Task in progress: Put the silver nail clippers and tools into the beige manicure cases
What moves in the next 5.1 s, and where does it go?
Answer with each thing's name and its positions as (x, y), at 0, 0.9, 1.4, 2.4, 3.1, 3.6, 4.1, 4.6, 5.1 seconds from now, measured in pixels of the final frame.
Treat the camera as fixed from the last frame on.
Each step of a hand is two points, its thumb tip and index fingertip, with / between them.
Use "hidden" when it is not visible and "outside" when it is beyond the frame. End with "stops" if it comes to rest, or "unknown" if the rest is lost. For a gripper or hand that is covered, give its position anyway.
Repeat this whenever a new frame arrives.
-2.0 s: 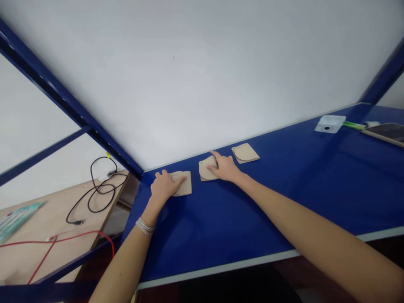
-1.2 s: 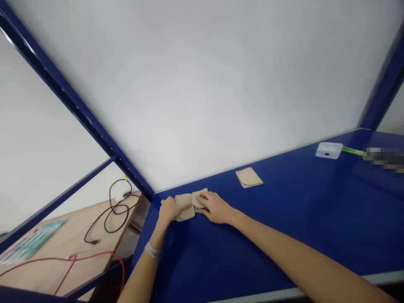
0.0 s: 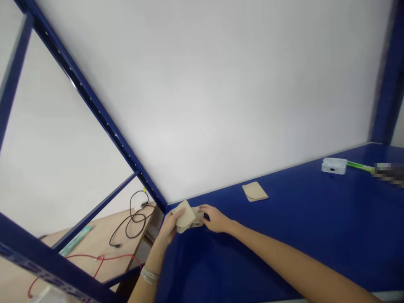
beige manicure case: (197, 217) (216, 218) (218, 218) (223, 211) (222, 211) (217, 208) (218, 209) (219, 211) (225, 217)
beige manicure case: (184, 215) (197, 215) stops
flat silver nail file: hidden hidden hidden hidden (209, 209) (209, 209) (209, 209) (214, 211) (218, 214)
left hand: (186, 209)/(186, 209) (208, 208)/(209, 203) (213, 212)/(212, 204) (210, 211)/(205, 226) (223, 219)/(209, 213) (213, 210)/(210, 204) (218, 218)/(208, 206) (220, 221)/(209, 206) (224, 224)/(217, 210)
right hand: (201, 218)/(198, 212) (216, 205)/(213, 209) (220, 202)/(224, 214) (232, 199)/(231, 199) (228, 200)/(225, 201) (223, 205)/(221, 201) (222, 204)/(220, 196) (217, 211)/(213, 203) (221, 202)/(223, 197)

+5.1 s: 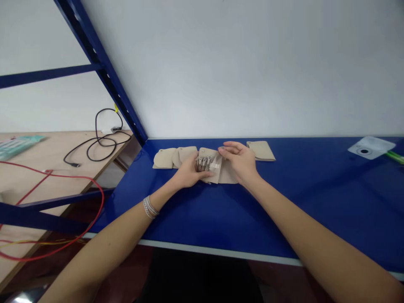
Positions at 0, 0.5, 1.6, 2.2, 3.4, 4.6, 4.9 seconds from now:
beige manicure case: (218, 167) (215, 161) (224, 160) (221, 172) (222, 176) (203, 168) (204, 170)
flat silver nail file: (215, 161) (230, 151) (223, 173) stops
bunch of silver nail clippers: (204, 163) (204, 163) (204, 163) (206, 159) (227, 149) (229, 156) (230, 156)
left hand: (215, 174)/(209, 157) (207, 162)/(203, 153) (205, 158)/(206, 154) (212, 166)/(212, 162) (210, 167)/(211, 166) (188, 150)/(189, 152) (190, 150)/(191, 153)
right hand: (219, 149)/(224, 144) (235, 142)/(240, 139) unknown

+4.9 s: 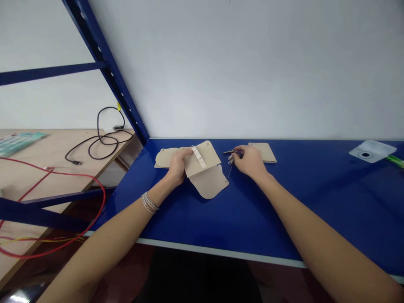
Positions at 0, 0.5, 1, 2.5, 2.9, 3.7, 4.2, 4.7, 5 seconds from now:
beige manicure case: (206, 170) (201, 167) (203, 171) (209, 207) stops
beige manicure case: hidden hidden hidden (206, 168) (210, 159) (209, 153) (212, 158) (214, 162) (216, 163)
bunch of silver nail clippers: (232, 157) (230, 159) (225, 162) (232, 162) stops
flat silver nail file: hidden hidden hidden hidden hidden (202, 147) (202, 147) (214, 158) (217, 156)
left hand: (192, 150)/(193, 153) (188, 148)/(193, 151) (192, 150)/(195, 151) (204, 156)/(198, 151) (204, 156)/(195, 148) (206, 157)/(202, 158) (213, 165)/(206, 164) (214, 170)/(205, 167) (215, 170)/(207, 168)
right hand: (234, 153)/(234, 150) (220, 163)/(224, 151) (222, 152)/(221, 154) (203, 175)/(201, 158) (220, 155)/(223, 164) (226, 156)/(230, 141) (217, 154)/(218, 150) (216, 153)/(216, 154) (219, 149)/(219, 151)

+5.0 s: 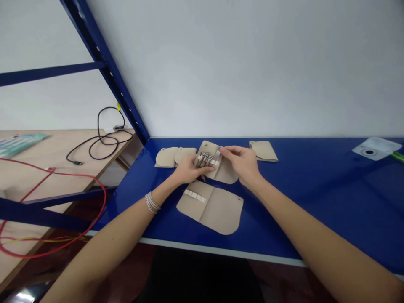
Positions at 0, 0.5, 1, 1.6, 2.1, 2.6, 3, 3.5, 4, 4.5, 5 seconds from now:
beige manicure case: (217, 162) (207, 154) (205, 151) (203, 149) (205, 151) (200, 152) stops
flat silver nail file: (217, 155) (232, 152) (227, 170) hidden hidden hidden hidden hidden hidden hidden hidden
left hand: (215, 169)/(207, 168) (207, 155)/(202, 157) (201, 149)/(197, 153) (201, 151)/(194, 155) (204, 154)/(197, 158) (198, 151)/(193, 153) stops
right hand: (220, 148)/(220, 151) (237, 143)/(238, 148) (228, 156)/(227, 154) (204, 174)/(199, 166) (210, 170)/(201, 153) (203, 200)/(199, 194) (204, 211)/(198, 199) (204, 209)/(203, 204) (203, 208)/(204, 207) (202, 203)/(201, 205) (202, 201)/(200, 204)

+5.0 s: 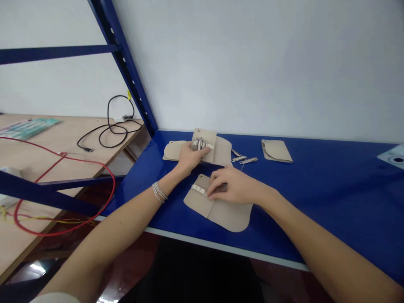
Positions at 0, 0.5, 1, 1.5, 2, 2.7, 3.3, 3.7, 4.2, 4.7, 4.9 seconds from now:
beige manicure case: (217, 202) (217, 202) (217, 202) (218, 202) (218, 196) (218, 195) (217, 195) (218, 192) stops
beige manicure case: (213, 147) (213, 147) (213, 148) (213, 148) (213, 147) (213, 147) (214, 146) (215, 145) (231, 147) (233, 150) (234, 151)
bunch of silver nail clippers: (199, 144) (199, 144) (199, 144) (199, 144) (199, 144) (199, 144) (199, 144) (199, 144) (219, 154) (219, 158) (220, 159)
left hand: (210, 148)/(203, 149) (210, 149)/(204, 149) (211, 149)/(203, 149) (211, 149)/(202, 150) (211, 149)/(203, 150) (211, 149)/(203, 149) (214, 147)/(206, 149) (215, 147)/(210, 150) (226, 164)/(220, 164) (225, 165)/(217, 171) (225, 165)/(218, 170)
right hand: (211, 197)/(207, 199) (211, 196)/(208, 198) (206, 198)/(210, 196) (208, 197)/(211, 198) (211, 196)/(210, 196) (212, 195)/(210, 196) (210, 193)/(208, 194) (212, 173)/(210, 169) (223, 156)/(222, 143) (221, 160)/(212, 154) (221, 161)/(213, 157)

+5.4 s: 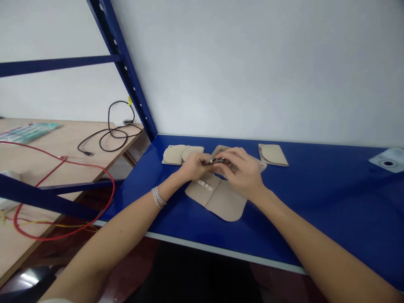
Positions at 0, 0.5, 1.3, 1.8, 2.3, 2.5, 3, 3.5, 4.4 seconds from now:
beige manicure case: (215, 195) (215, 195) (215, 195) (215, 195) (215, 195) (215, 195) (215, 195) (215, 199) (226, 211)
beige manicure case: (232, 157) (225, 159) (204, 143) (209, 144) (209, 142) (206, 142) (201, 153) (197, 152) (197, 152)
bunch of silver nail clippers: (221, 161) (230, 152) (224, 166) (228, 162) stops
left hand: (221, 167)/(215, 172) (221, 164)/(220, 165) (197, 137)/(200, 147) (206, 148)/(204, 144) (201, 147)/(201, 141) (200, 148)/(198, 140) (206, 158)/(209, 143) (214, 199)/(213, 178) (214, 195)/(210, 177)
right hand: (221, 161)/(215, 160) (230, 152)/(230, 148) (223, 161)/(225, 160) (231, 158)/(234, 149) (231, 158)/(232, 155) (235, 155)/(235, 152) (242, 156)/(236, 151) (220, 166)/(226, 153) (239, 172)/(238, 155)

